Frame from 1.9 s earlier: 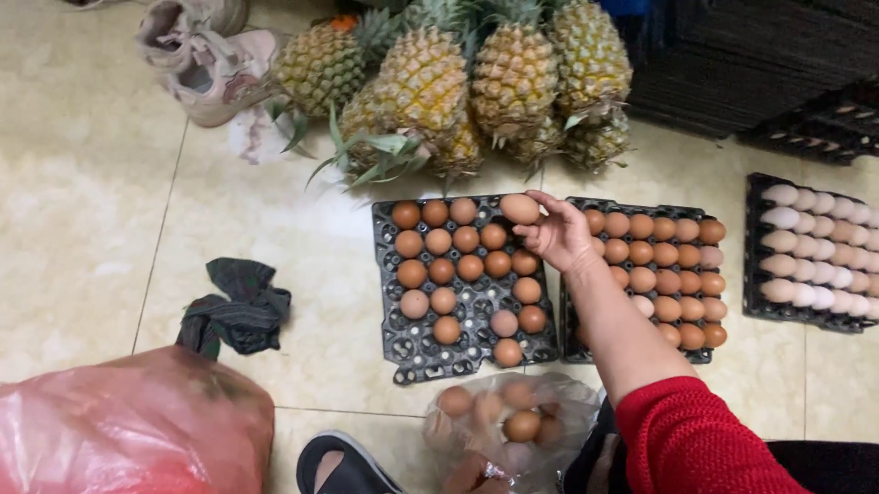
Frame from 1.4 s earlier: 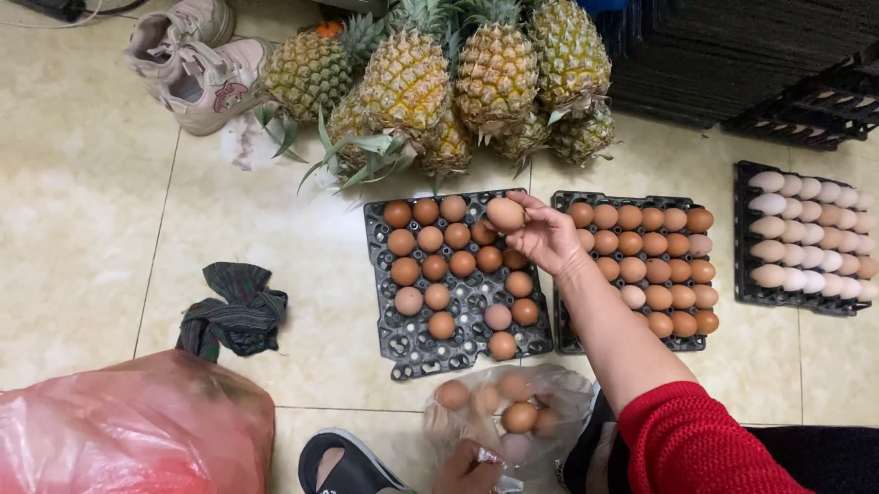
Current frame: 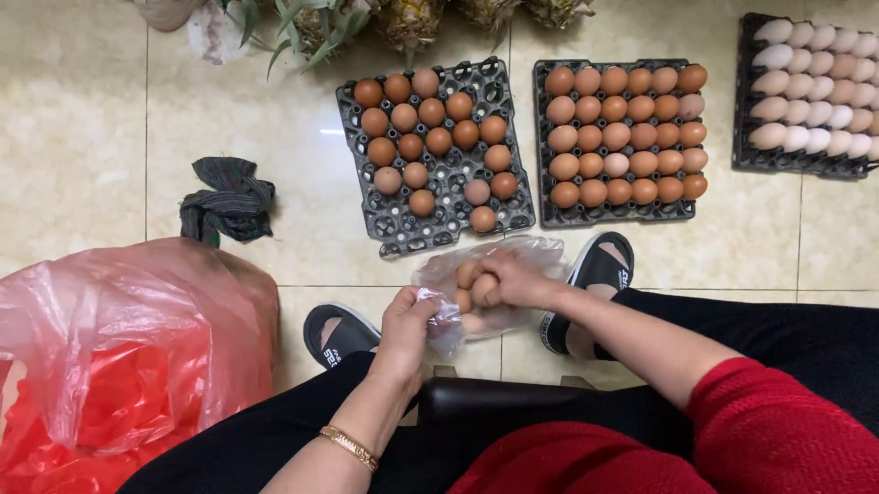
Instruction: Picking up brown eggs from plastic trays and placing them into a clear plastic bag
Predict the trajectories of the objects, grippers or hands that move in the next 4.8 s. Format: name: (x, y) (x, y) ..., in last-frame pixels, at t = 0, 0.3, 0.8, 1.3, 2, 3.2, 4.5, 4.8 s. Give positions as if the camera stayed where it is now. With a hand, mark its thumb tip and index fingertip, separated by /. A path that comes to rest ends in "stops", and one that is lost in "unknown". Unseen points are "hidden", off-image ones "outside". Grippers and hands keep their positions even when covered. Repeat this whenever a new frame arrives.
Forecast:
brown egg: (459, 106) (459, 106) (459, 106) (459, 106) (459, 106) (469, 98) (481, 83) (481, 83)
brown egg: (466, 133) (466, 133) (466, 133) (466, 133) (466, 133) (466, 133) (465, 118) (476, 108)
left hand: (436, 299)/(438, 298) (443, 302)/(445, 302) (448, 304)/(452, 302) (456, 304)/(460, 305) (459, 308)/(472, 298) (469, 318)/(475, 319) stops
right hand: (483, 306)/(476, 280) (483, 309)/(475, 297) (486, 297)/(471, 297) (513, 255)/(499, 248) (489, 154)/(484, 141) (507, 70)/(478, 85) (480, 118)/(473, 104) (512, 86)/(486, 99)

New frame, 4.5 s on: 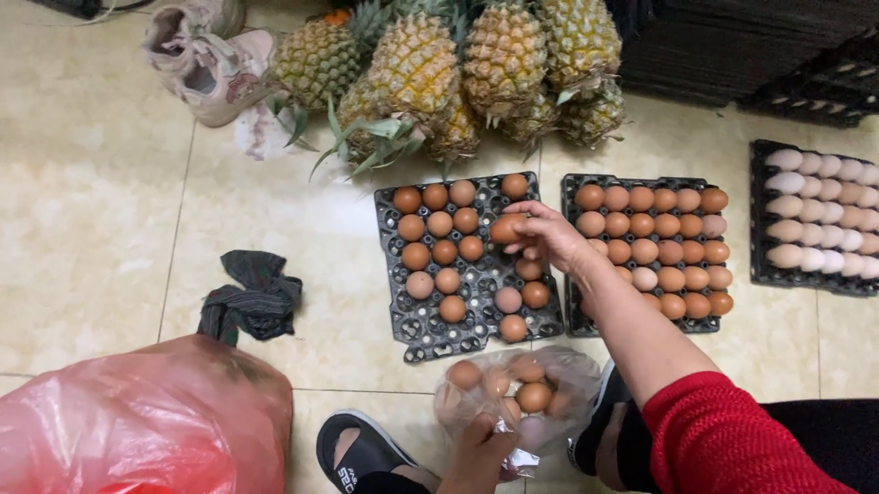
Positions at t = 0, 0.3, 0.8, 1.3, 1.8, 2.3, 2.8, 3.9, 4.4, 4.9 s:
brown egg: (507, 229) (517, 221) (529, 207) (524, 209) stops
brown egg: (415, 255) (415, 255) (415, 255) (415, 255) (415, 255) (415, 255) (413, 253) (521, 211) (491, 211) (489, 213)
right hand: (518, 226)/(508, 208) (551, 197)/(522, 205) (522, 213)/(531, 192) (485, 213)/(484, 191) (417, 257)/(413, 250) (422, 262)/(416, 248) (429, 266)/(426, 241) (524, 214)/(523, 193) (494, 221)/(496, 189) (426, 292)/(406, 275)

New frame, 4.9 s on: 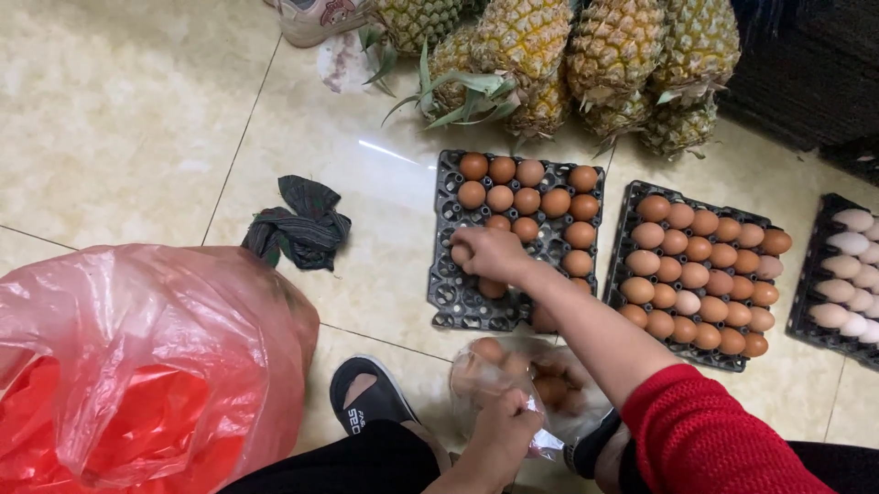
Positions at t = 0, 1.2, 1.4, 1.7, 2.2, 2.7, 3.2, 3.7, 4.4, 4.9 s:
pale brown egg: (463, 252) (530, 228) (565, 209) (565, 223) (550, 230) hidden hidden hidden (552, 225) (552, 225)
dark brown egg: (472, 166) (472, 166) (472, 166) (472, 166) (472, 166) (467, 163) (462, 160) (492, 180) (551, 249) hidden
right hand: (472, 264)/(455, 243) (546, 217)/(526, 216) (577, 212)/(576, 195) (562, 231)/(570, 205) (549, 231)/(557, 216) (477, 184)/(471, 148) (465, 176)/(457, 143) (528, 153)/(491, 160) (544, 262)/(552, 236) (525, 236)/(533, 215)

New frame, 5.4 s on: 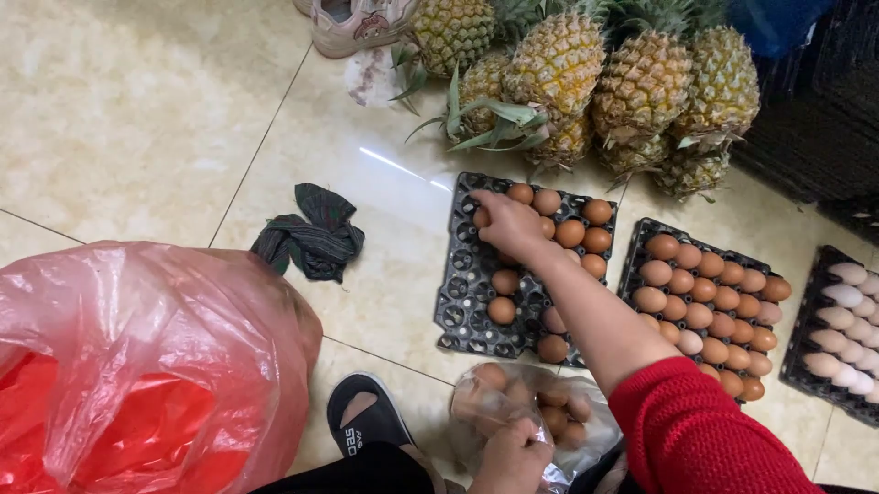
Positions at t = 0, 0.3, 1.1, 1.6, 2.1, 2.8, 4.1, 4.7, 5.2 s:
clear plastic bag: (533, 417) (539, 423) (535, 426) (546, 427) (543, 433) (561, 427) (599, 467) (616, 483) (631, 479)
brown egg: (483, 217) (511, 234) (532, 282) (542, 277) stops
left hand: (545, 448)/(545, 449) (547, 450)/(545, 454) (545, 450)/(551, 456) (544, 443)/(554, 443) (543, 442)/(556, 445) (549, 428)/(545, 421) (565, 465)/(522, 399) (606, 476)/(565, 399) (615, 469)/(574, 398)
right hand: (486, 231)/(471, 193) (536, 216)/(512, 212) (534, 297)/(536, 274) (558, 335)/(562, 312) (581, 407)/(583, 356) (601, 416)/(606, 374) (703, 465)/(693, 430) (716, 460)/(706, 428) (740, 476)/(732, 447)

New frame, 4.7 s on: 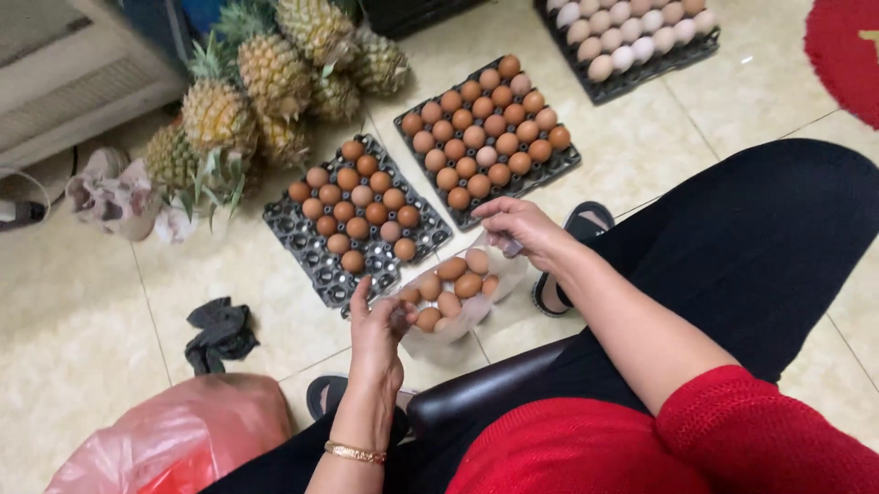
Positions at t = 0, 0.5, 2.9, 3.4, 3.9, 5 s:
clear plastic bag: (453, 295) (460, 284) (472, 298) (472, 298) (467, 309) (460, 308)
light brown egg: (545, 119) (545, 119) (536, 138) (538, 135) (521, 132) hidden
left hand: (394, 299)/(363, 281) (410, 290)/(383, 274) unknown
right hand: (486, 222)/(477, 209) (513, 215)/(508, 202) (540, 146)/(547, 132) (543, 138)/(547, 125) (534, 128)/(520, 118) (439, 309)/(439, 300)

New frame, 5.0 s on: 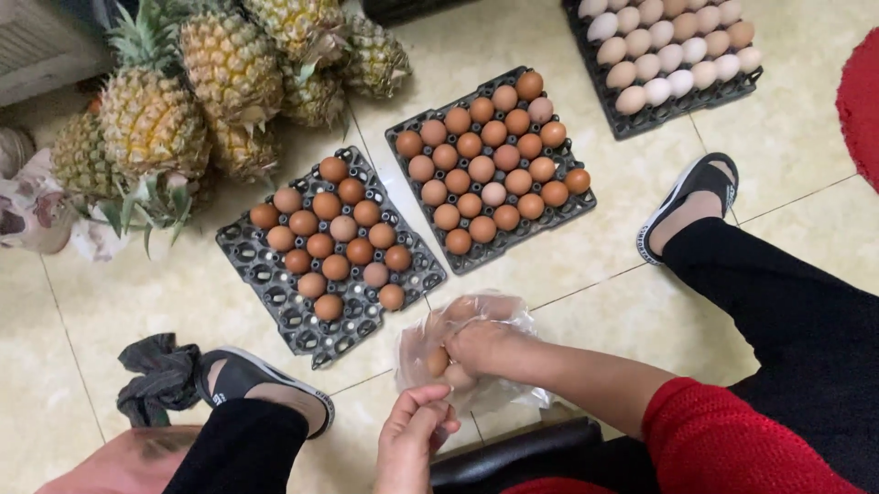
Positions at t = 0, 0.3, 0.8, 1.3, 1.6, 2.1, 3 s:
brown egg: (554, 193) (554, 193) (554, 193) (553, 191) (553, 189) (555, 187) (528, 202)
left hand: (435, 411)/(444, 394) (441, 407)/(450, 391) (441, 410)/(449, 398) (449, 416)/(456, 406) (456, 419)/(460, 412) unknown
right hand: (444, 360)/(443, 344) (445, 350)/(443, 334) (448, 347)/(445, 329) (546, 214)/(544, 191) (561, 200)/(549, 182) (548, 204)/(562, 176) (545, 198)/(525, 180)

